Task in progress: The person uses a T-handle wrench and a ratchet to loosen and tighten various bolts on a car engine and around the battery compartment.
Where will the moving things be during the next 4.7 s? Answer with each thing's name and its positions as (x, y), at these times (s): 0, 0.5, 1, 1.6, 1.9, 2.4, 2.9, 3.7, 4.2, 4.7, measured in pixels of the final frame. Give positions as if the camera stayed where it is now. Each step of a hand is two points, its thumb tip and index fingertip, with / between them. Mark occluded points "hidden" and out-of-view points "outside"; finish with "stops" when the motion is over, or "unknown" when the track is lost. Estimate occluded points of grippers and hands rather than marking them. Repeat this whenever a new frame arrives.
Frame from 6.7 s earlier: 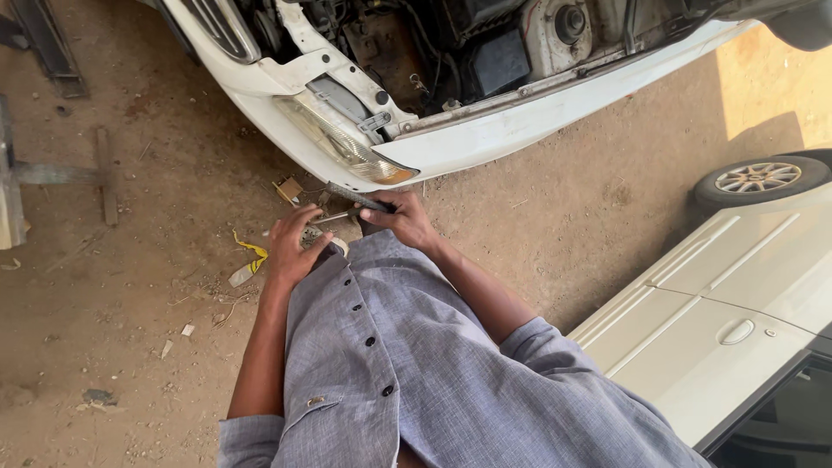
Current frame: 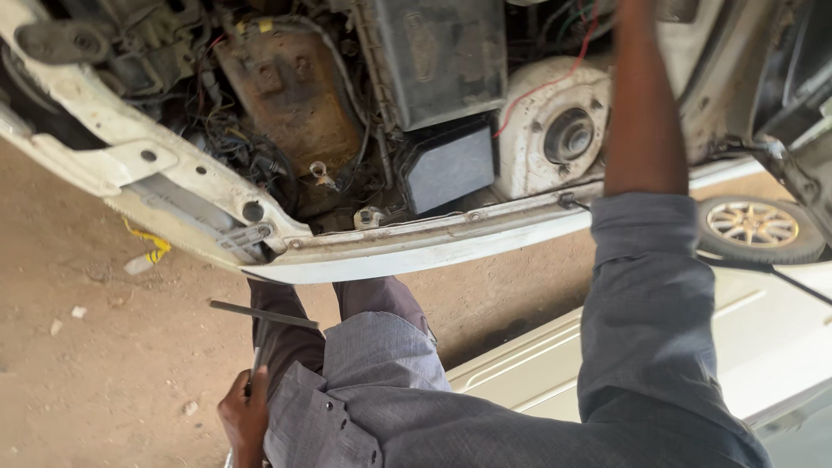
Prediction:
T-handle wrench: (259, 351) (266, 365) (254, 355) (264, 338) (249, 346) (180, 355) (69, 397) outside outside outside
left hand: (261, 368)/(264, 386) (269, 377)/(272, 401) (258, 366)/(261, 388) (264, 358)/(261, 380) (242, 372)/(239, 386) (150, 422)/(152, 419) outside outside outside outside

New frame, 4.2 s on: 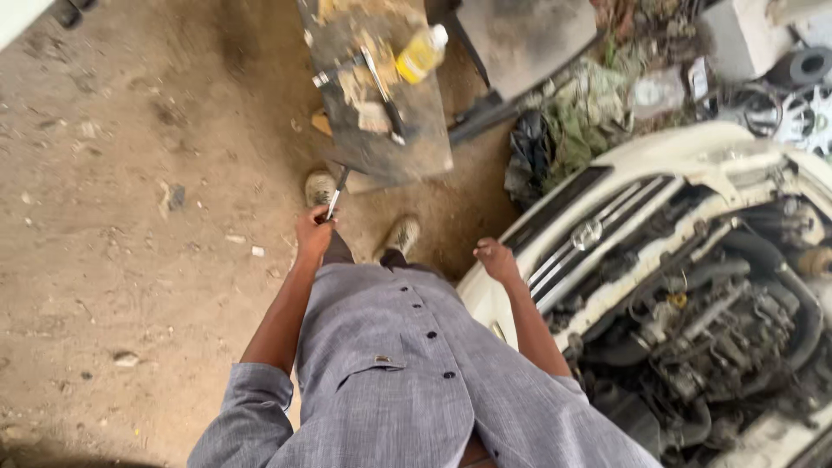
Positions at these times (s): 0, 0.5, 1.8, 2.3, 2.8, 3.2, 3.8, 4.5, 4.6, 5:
T-handle wrench: (333, 204) (333, 125) (358, 113) (340, 117) stops
ratchet with black grip and socket extension: (378, 82) (378, 82) (378, 82) (378, 82) (378, 82) (372, 79) (344, 31) (250, 36) (275, 41) (329, 144)
left hand: (336, 215)/(334, 206) (334, 131)/(331, 124) (355, 132)/(354, 122) (232, 144)/(232, 136) (250, 94)/(255, 89) (327, 87)/(327, 70) (295, 45)/(293, 42) (195, 49)/(199, 42) (220, 53)/(225, 47) (288, 120)/(304, 119)
right hand: (473, 245)/(480, 236) (424, 267)/(427, 264) (397, 297)/(400, 297) (400, 201)/(410, 199) (392, 153)/(403, 155) (356, 186)/(363, 189) (361, 139)/(366, 143) (350, 167)/(362, 165) (352, 193)/(363, 193) (336, 245)/(356, 246)

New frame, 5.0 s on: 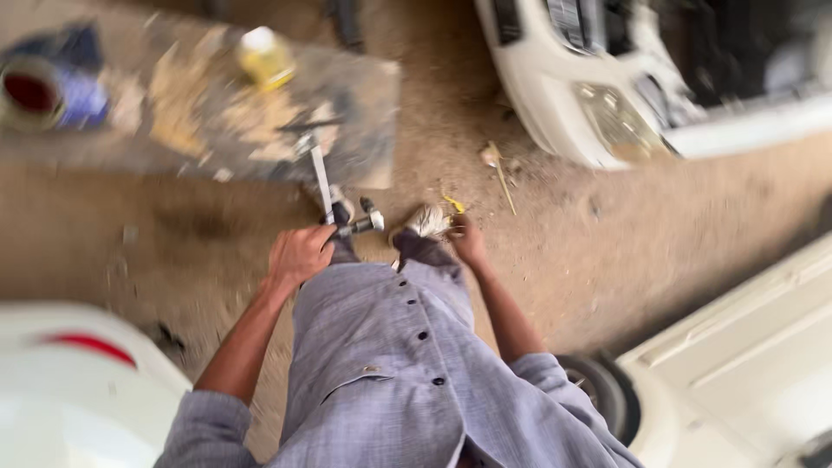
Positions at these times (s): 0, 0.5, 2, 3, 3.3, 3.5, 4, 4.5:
ratchet with black grip and socket extension: (365, 222) (546, 295) (825, 171) (819, 147) outside outside outside (756, 60)
left hand: (330, 246)/(332, 231) (513, 303)/(518, 292) (761, 187)/(758, 172) (767, 148)/(743, 148) (783, 127)/(764, 131) (806, 130)/(802, 131) (813, 111)/(803, 89) (763, 103)/(742, 101)
right hand: (442, 230)/(450, 212) (525, 295)/(537, 273) (819, 216)/(828, 218) outside outside outside outside (756, 24)/(759, 22)

